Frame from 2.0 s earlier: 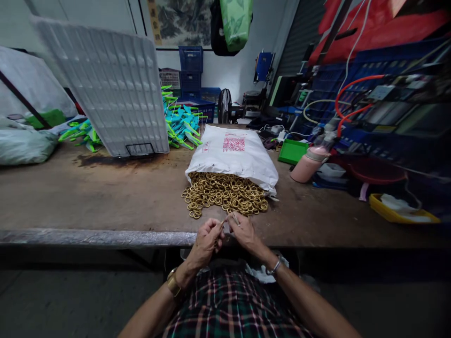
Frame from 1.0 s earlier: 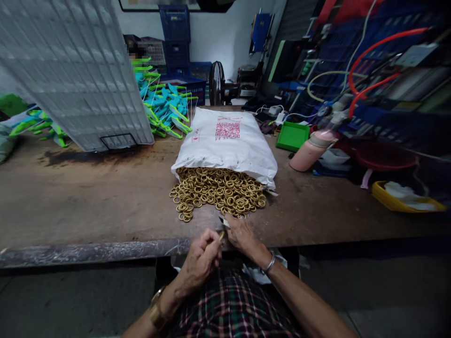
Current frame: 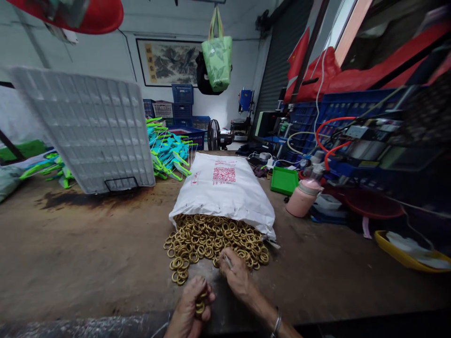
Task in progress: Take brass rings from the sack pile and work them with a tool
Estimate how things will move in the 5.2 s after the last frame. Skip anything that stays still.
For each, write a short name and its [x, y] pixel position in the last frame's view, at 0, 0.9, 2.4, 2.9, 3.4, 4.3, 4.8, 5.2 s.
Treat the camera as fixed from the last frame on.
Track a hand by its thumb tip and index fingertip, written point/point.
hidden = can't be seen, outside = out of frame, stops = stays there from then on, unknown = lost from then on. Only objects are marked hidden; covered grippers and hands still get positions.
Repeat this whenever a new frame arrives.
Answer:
small white-handled knife: [228, 262] [226, 274] [219, 292] [227, 282] outside [252, 280] [248, 281] [246, 296]
brass ring: [218, 262] [216, 286] [212, 292] outside hidden hidden hidden hidden
handful of brass rings: [201, 302] hidden hidden outside outside hidden hidden hidden
brass ring: hidden hidden hidden hidden hidden hidden [242, 287] [231, 290]
left hand: [207, 277]/[205, 286] [216, 287]/[217, 298] [212, 288]/[210, 296] outside [219, 330]/[213, 334] unknown
right hand: [221, 259]/[220, 263] [216, 274]/[218, 287] [223, 299]/[215, 296] [227, 288]/[223, 290] outside [250, 285]/[248, 274] [250, 284]/[246, 278] [237, 290]/[234, 292]

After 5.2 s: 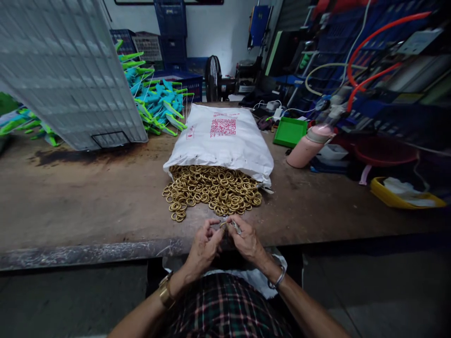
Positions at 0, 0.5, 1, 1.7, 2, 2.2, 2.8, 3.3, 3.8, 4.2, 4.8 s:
small white-handled knife: [236, 227] [227, 224] [225, 233] [218, 223] [191, 218] [183, 217] [207, 210] [207, 218] [208, 217] [205, 228] [206, 226]
brass ring: [223, 223] [217, 229] [216, 228] [217, 245] [190, 241] [178, 245] hidden hidden hidden hidden hidden
brass ring: hidden hidden hidden hidden hidden hidden [196, 214] [197, 224] stops
left hand: [224, 229]/[222, 225] [218, 227]/[217, 235] [216, 229]/[216, 236] [212, 241]/[213, 250] [190, 236]/[196, 244] [177, 239]/[183, 237] [182, 223]/[184, 223] [197, 223]/[198, 228] [197, 224]/[198, 231] [196, 223]/[196, 229] [196, 226]/[197, 234]
right hand: [228, 224]/[226, 225] [218, 224]/[221, 230] [223, 233]/[219, 236] [222, 231]/[217, 229] [195, 222]/[190, 219] [187, 219]/[184, 214] [200, 213]/[202, 218] [199, 217]/[204, 230] [200, 218]/[202, 227] [208, 231]/[204, 233] [208, 231]/[203, 233]

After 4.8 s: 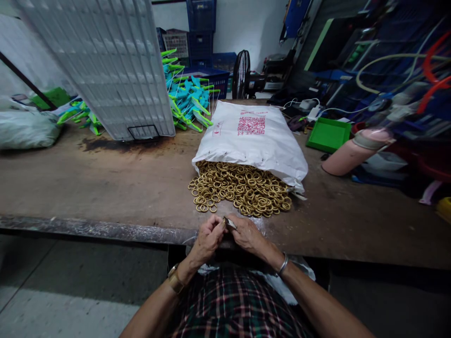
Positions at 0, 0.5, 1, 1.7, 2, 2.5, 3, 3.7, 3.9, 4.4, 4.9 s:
small white-handled knife: [230, 223] [219, 212] [211, 206] [230, 211] [238, 212] [242, 216] [243, 217] [232, 225] [233, 216] [212, 209] [232, 208]
brass ring: [225, 221] [225, 230] hidden hidden hidden hidden hidden hidden hidden hidden hidden
brass ring: hidden hidden hidden [220, 216] [227, 218] [233, 221] [232, 221] [227, 223] [230, 225] hidden hidden
brass ring: hidden hidden hidden [214, 210] [214, 210] [214, 210] [214, 210] [214, 210] [214, 210] [219, 212] [224, 215]
left hand: [225, 221]/[224, 229] [224, 229]/[228, 238] [210, 222]/[212, 223] [224, 218]/[223, 220] [228, 218]/[226, 225] [235, 218]/[233, 226] [232, 220]/[230, 227] [228, 219]/[225, 224] [230, 227]/[228, 234] [208, 224]/[209, 226] [215, 221]/[213, 218]
right hand: [233, 229]/[228, 229] [224, 217]/[218, 212] [217, 209]/[212, 207] [222, 215]/[223, 221] [227, 212]/[227, 220] [234, 216]/[235, 226] [235, 216]/[232, 222] [238, 231]/[230, 228] [237, 223]/[231, 220] [213, 213]/[213, 208] [225, 212]/[224, 214]

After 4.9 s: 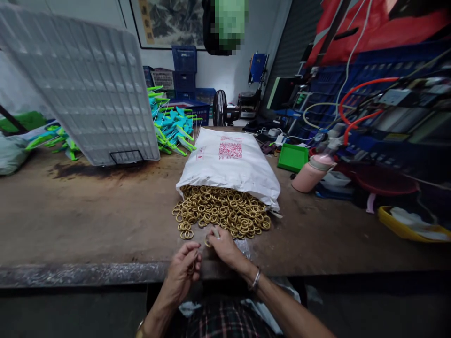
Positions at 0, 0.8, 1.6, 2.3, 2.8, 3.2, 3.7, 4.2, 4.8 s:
small white-handled knife: [216, 233] hidden [221, 244] [212, 254] [207, 244] [190, 232] [210, 229] [218, 237] [217, 240]
handful of brass rings: [191, 269] hidden hidden hidden hidden [179, 277] [181, 266] hidden hidden
brass ring: [209, 241] [207, 252] [208, 250] [204, 254] [205, 263] hidden hidden hidden hidden
brass ring: hidden hidden hidden hidden hidden hidden [201, 237] [208, 251] [206, 250]
left hand: [198, 250]/[197, 247] [206, 255]/[206, 255] [207, 252]/[208, 261] [205, 252]/[205, 262] [204, 260]/[203, 273] [184, 253]/[186, 260] [186, 246]/[187, 251] [206, 252]/[211, 251] [206, 250]/[207, 258]

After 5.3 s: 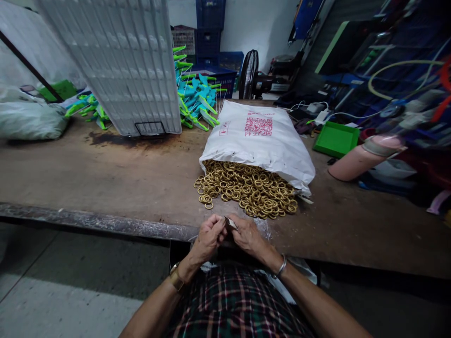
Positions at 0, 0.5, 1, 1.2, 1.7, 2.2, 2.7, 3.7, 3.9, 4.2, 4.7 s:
small white-handled knife: [232, 223] [227, 212] [206, 201] [208, 201] [235, 204] [235, 211] [237, 210] [227, 213] [224, 206] [216, 201] [224, 204]
handful of brass rings: hidden hidden [201, 237] [200, 233] hidden hidden hidden hidden [215, 238] [206, 234] [206, 232]
brass ring: [226, 222] [225, 225] [207, 223] hidden hidden hidden hidden hidden hidden hidden hidden
brass ring: hidden hidden hidden hidden [222, 208] [225, 217] [226, 216] [226, 223] [222, 221] hidden hidden
left hand: [225, 219]/[224, 228] [222, 224]/[223, 234] [207, 221]/[210, 218] [203, 218]/[206, 219] [216, 211]/[216, 209] [227, 218]/[228, 221] [225, 216]/[225, 222] [224, 223]/[223, 232] [220, 220]/[221, 228] [211, 217]/[214, 216] [211, 213]/[209, 219]
right hand: [235, 228]/[229, 230] [230, 217]/[225, 215] [209, 205]/[205, 198] [213, 204]/[208, 201] [225, 205]/[224, 210] [227, 210]/[230, 223] [230, 210]/[230, 218] [232, 219]/[227, 216] [227, 210]/[224, 207] [220, 203]/[218, 198] [225, 207]/[224, 203]

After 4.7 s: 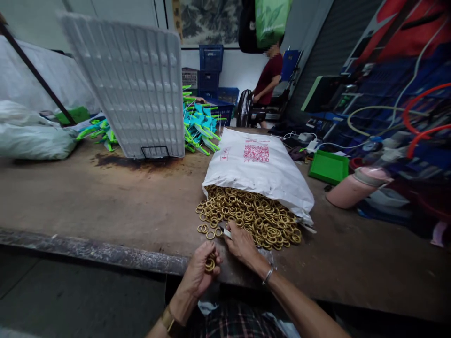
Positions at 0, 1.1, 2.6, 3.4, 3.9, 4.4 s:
small white-handled knife: [226, 232] [247, 241] [239, 253] [219, 232] [242, 232] hidden
handful of brass rings: [209, 265] hidden hidden [216, 273] [220, 266] hidden
brass ring: [218, 232] [236, 247] [237, 250] hidden hidden hidden
brass ring: hidden hidden hidden hidden [232, 238] [234, 250]
right hand: [228, 235]/[227, 230] [236, 237]/[237, 243] [244, 257]/[235, 254] [221, 236]/[221, 230] [233, 235]/[235, 237] unknown

